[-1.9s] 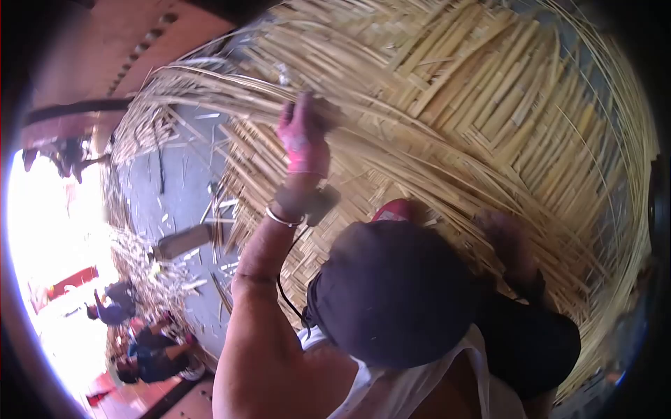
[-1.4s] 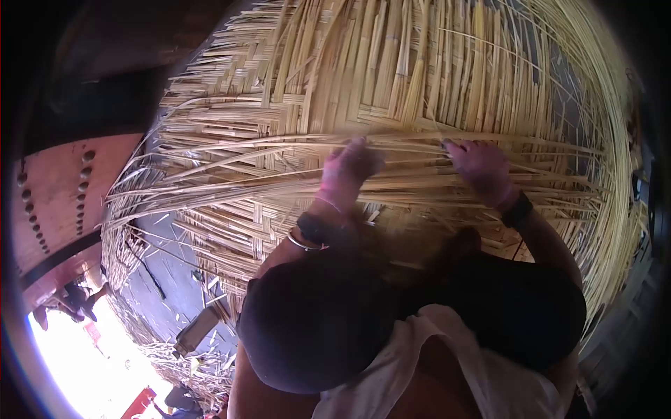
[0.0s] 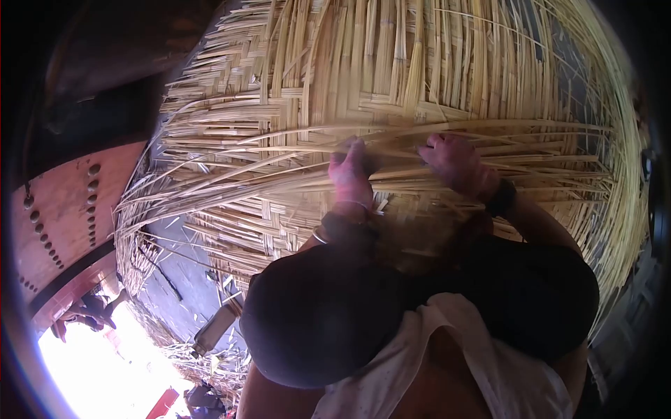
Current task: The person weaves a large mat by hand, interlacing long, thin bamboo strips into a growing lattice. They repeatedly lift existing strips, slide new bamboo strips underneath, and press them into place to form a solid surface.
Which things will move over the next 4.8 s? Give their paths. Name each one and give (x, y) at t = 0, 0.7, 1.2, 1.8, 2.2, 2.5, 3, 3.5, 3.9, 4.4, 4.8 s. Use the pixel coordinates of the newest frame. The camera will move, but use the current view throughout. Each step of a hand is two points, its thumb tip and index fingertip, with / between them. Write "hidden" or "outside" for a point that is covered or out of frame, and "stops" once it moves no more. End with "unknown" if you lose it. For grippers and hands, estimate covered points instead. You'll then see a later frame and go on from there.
bundle of long bamboo strips: (383, 173) (400, 170) (408, 160) (405, 171) stops
long flat bamboo strip: (393, 147) (399, 149) (402, 144) (393, 137) (408, 137) (413, 136) (414, 145) (405, 144) (409, 150) (418, 157) (417, 151)
left hand: (353, 141)/(354, 140) (359, 141)/(363, 151) (355, 140)/(356, 144) (326, 133)/(327, 139) (355, 131)/(357, 132) (381, 135)/(380, 132) (384, 136)/(384, 142) (380, 137)/(379, 145) (373, 143)/(379, 145) (389, 139)/(390, 156) (393, 126)/(400, 138)
right hand: (427, 161)/(426, 150) (432, 159)/(433, 151) (434, 154)/(444, 155) (448, 157)/(451, 148) (456, 153)/(457, 145) (449, 148)/(456, 146) (440, 156)/(443, 154) (434, 151)/(431, 141) (432, 161)/(429, 155) (447, 173)/(445, 173) (437, 164)/(443, 159)

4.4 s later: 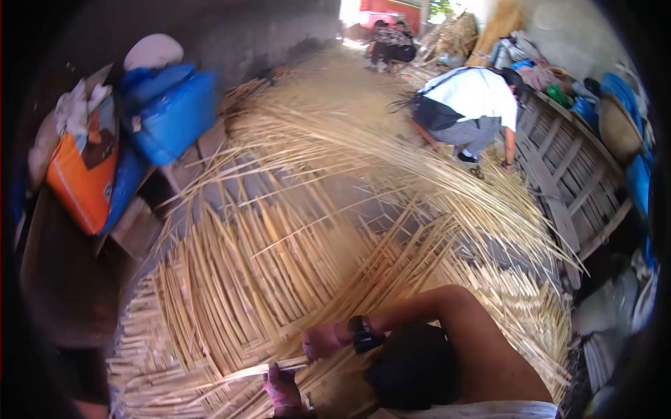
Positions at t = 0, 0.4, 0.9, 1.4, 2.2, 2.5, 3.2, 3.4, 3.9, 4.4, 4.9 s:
long flat bamboo strip: (291, 363) (292, 359) (297, 355) (288, 340) (289, 332) (291, 335) (278, 348) (276, 350) (287, 341) (292, 331) (263, 290)
left hand: (269, 364)/(277, 373) (268, 355)/(278, 359) (274, 366)/(286, 369) (277, 359)/(273, 354) (270, 344)/(267, 340) (276, 360)/(277, 361) (240, 368)/(237, 365) (244, 372)/(241, 369) (264, 382)/(267, 373) (288, 356)/(274, 335) (262, 304)/(264, 298)
right hand: (313, 359)/(313, 360) (309, 358)/(310, 352) (310, 346)/(319, 346) (305, 337)/(320, 327) (306, 325)/(320, 317) (322, 331)/(323, 323) (315, 332)/(323, 329) (324, 330)/(319, 329) (323, 319)/(322, 318) (311, 330)/(320, 318) (351, 324)/(340, 312)

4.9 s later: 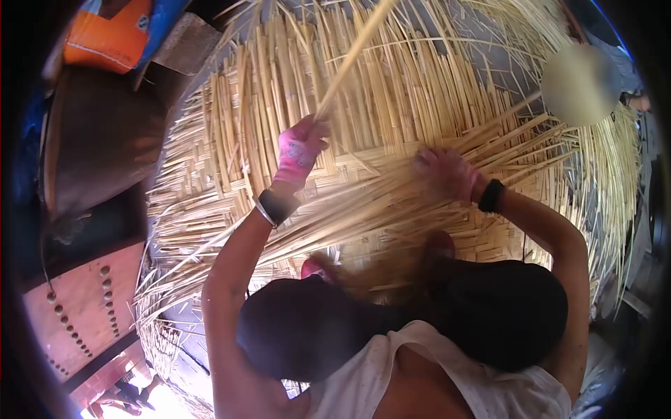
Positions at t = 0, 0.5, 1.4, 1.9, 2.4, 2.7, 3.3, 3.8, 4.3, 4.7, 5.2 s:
long flat bamboo strip: (327, 105) (308, 110) (288, 114) (374, 125) (379, 138) (380, 142) (390, 141) (409, 140) (410, 139) (405, 142) (402, 140)
left hand: (320, 125)/(326, 116) (312, 137)/(315, 129) (297, 127)/(299, 117) (365, 126)/(364, 121) (366, 136)/(365, 132) (368, 143)/(356, 141) (429, 140)/(414, 137) stops
right hand: (427, 184)/(420, 163) (378, 93)/(381, 93) (364, 72)/(366, 71) (418, 123)/(427, 120) (428, 137)/(435, 136) (432, 140)/(440, 137) (449, 72)/(450, 71) (485, 48)/(485, 50) (506, 48)/(507, 52) (499, 50)/(499, 51) (493, 60)/(497, 61)

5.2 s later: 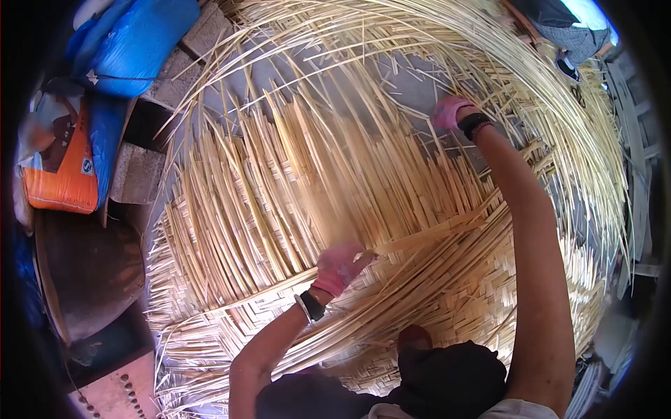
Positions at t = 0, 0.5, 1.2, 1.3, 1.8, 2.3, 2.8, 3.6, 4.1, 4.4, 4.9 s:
long flat bamboo strip: (351, 257) (349, 261) (325, 270) (325, 270) (325, 270) (325, 270) (326, 266) (318, 285) (344, 281) stops
left hand: (373, 255)/(362, 254) (369, 254)/(359, 260) (357, 247)/(347, 249) (355, 249)/(345, 252) (347, 251)/(340, 257) (356, 238)/(356, 234) (357, 242)/(359, 235) (352, 272)/(354, 260) (407, 246)/(408, 226) (415, 244)/(406, 238) (405, 242)/(402, 239)
right hand: (437, 121)/(442, 117) (416, 94)/(417, 82) (366, 217)/(361, 217) (360, 211)/(359, 207) (351, 213)/(353, 208) (356, 227)/(348, 216) (418, 209)/(418, 194) (445, 219)/(440, 206) (443, 256)/(441, 254) (436, 223)/(434, 214) (410, 201)/(418, 194)

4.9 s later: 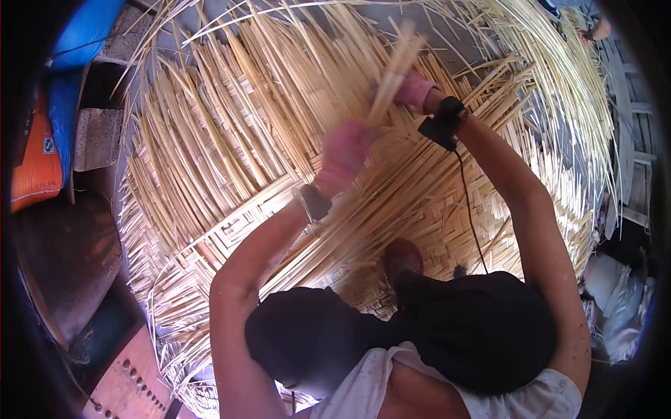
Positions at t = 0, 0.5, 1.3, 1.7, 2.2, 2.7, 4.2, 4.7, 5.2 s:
left hand: (377, 133)/(373, 133) (364, 118)/(364, 126) (353, 143)/(346, 122) (360, 156)/(353, 126) (353, 150)/(362, 129) (428, 119)/(422, 111) (416, 112)/(414, 113) (332, 110)/(331, 98) (319, 288)/(321, 274)
right hand: (379, 95)/(387, 89) (390, 99)/(381, 98) (421, 106)/(413, 104) (407, 110)/(410, 101) (418, 118)/(422, 112) (435, 85)/(441, 73) (448, 91)/(434, 84) (437, 75)/(441, 58) (400, 137)/(408, 127)

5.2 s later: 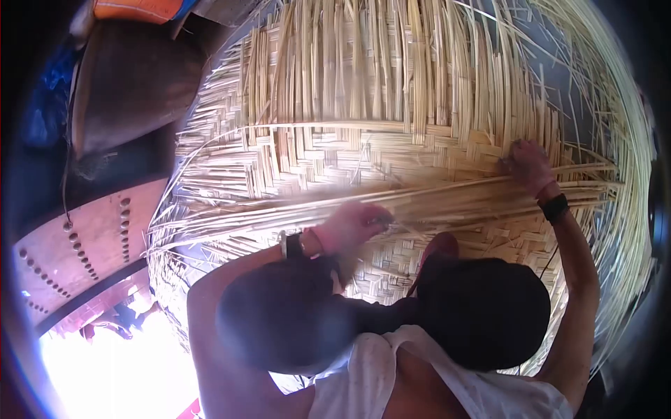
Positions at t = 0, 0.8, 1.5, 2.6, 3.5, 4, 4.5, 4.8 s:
long flat bamboo strip: (351, 125) (332, 126) (349, 124) (265, 139) (192, 153) (149, 140) (183, 141) (220, 144)
left hand: (378, 227)/(386, 217) (322, 126)/(329, 117) (335, 130)/(335, 131) (261, 130)/(267, 128) (188, 153)/(188, 149) (176, 147)/(166, 140) (212, 141)/(208, 129) (226, 146)/(222, 143)
right hand: (505, 157)/(514, 153) (401, 137)/(412, 132) (405, 119)/(407, 110) (349, 131)/(363, 130) (349, 130)/(364, 128) (353, 128)/(366, 128) (200, 139)/(187, 126) (254, 118)/(250, 112)

